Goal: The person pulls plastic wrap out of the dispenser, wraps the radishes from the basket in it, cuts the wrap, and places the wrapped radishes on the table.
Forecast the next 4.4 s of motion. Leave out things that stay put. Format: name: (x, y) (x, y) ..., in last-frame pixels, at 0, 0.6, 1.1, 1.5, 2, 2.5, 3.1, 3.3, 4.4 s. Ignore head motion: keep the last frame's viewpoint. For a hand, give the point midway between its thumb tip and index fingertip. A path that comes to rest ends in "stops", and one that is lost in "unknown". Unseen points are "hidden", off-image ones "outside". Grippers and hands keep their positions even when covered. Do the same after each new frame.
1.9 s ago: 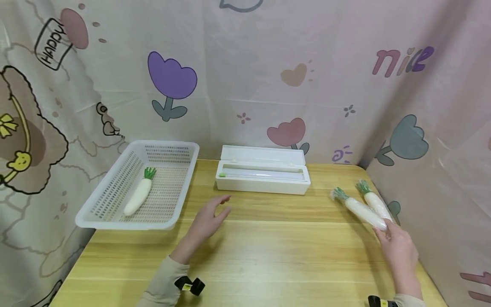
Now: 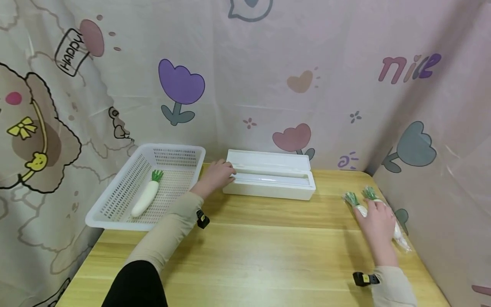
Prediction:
plastic-wrapped white radish: (367, 217) (355, 210) stops
left hand: (230, 178) (232, 180) (231, 177) (231, 175) (231, 174) (231, 172) stops
right hand: (359, 206) (321, 184) (298, 183) (295, 184) (297, 181) (298, 178) stops

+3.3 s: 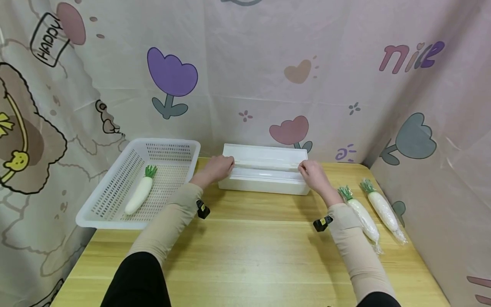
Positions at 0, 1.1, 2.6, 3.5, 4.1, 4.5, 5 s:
clear plastic wrap sheet: (266, 167) (267, 167) (271, 154) (274, 147) (275, 158) (269, 196) (268, 217)
left hand: (227, 167) (228, 164) (227, 138) (227, 125) (222, 144) (217, 211) (221, 249)
right hand: (296, 169) (296, 170) (308, 144) (319, 130) (327, 150) (322, 213) (305, 250)

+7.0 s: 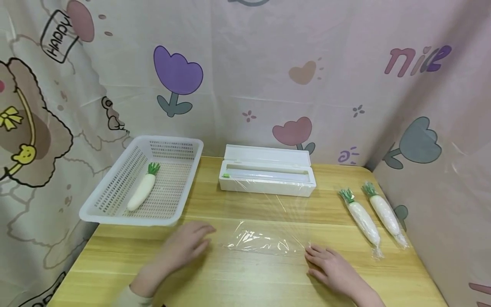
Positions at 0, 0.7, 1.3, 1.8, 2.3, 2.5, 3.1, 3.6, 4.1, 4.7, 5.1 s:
white radish with green top: (143, 190) (143, 190) (145, 187) (146, 185) (149, 163) (152, 158) (171, 163) (216, 186) (259, 212) (269, 227) (268, 228)
left hand: (207, 237) (143, 151) (141, 173) (141, 187) (142, 162) (145, 156) (164, 163) (211, 187) (255, 214) (269, 229) (266, 227)

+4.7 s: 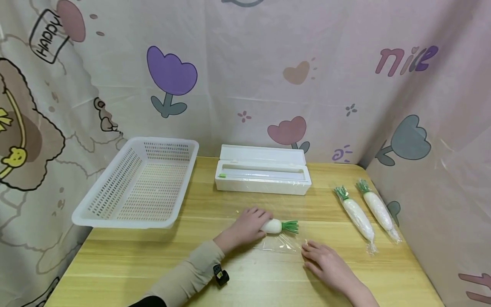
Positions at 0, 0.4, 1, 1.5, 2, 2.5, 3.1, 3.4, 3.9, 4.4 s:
white radish with green top: (265, 226) (265, 226) (264, 227) (263, 227) (263, 227) (261, 217) (261, 214) (261, 213) (261, 217) (260, 218)
clear plastic wrap sheet: (262, 219) (262, 219) (265, 217) (265, 215) (264, 210) (264, 203) stops
left hand: (266, 227) (263, 226) (241, 237) (217, 244) (218, 231) (219, 218) (220, 210) (220, 214) (218, 214) (214, 206)
right hand: (299, 261) (299, 261) (301, 254) (302, 247) (299, 231) (297, 220) (298, 217) (297, 218) (299, 216) (304, 210)

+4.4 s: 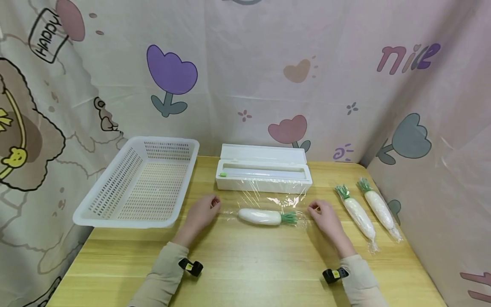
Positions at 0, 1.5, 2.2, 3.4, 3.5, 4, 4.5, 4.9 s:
white radish with green top: (262, 217) (262, 217) (262, 217) (261, 217) (261, 216) (260, 208) (260, 200) (260, 198)
clear plastic wrap sheet: (265, 204) (265, 204) (263, 203) (264, 203) (264, 203) (263, 199) (262, 194) (262, 193)
left hand: (215, 205) (216, 176) (213, 174) (245, 219) (245, 219) (245, 209) (244, 199) (242, 198)
right hand: (305, 209) (247, 190) (255, 206) (269, 219) (268, 219) (268, 208) (269, 197) (269, 197)

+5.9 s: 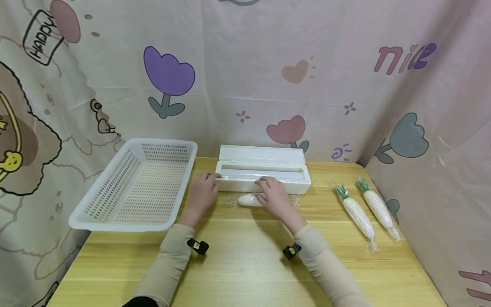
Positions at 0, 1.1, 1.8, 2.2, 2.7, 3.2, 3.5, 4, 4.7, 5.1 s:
small green slide cutter: (219, 177) (219, 177) (219, 177) (219, 177) (219, 177) (219, 177) (219, 176) (221, 176) (226, 176) (234, 176)
right hand: (251, 189) (221, 187) (222, 187) (224, 186) (229, 178) (216, 176) (211, 177) (214, 177) (220, 177) (228, 178)

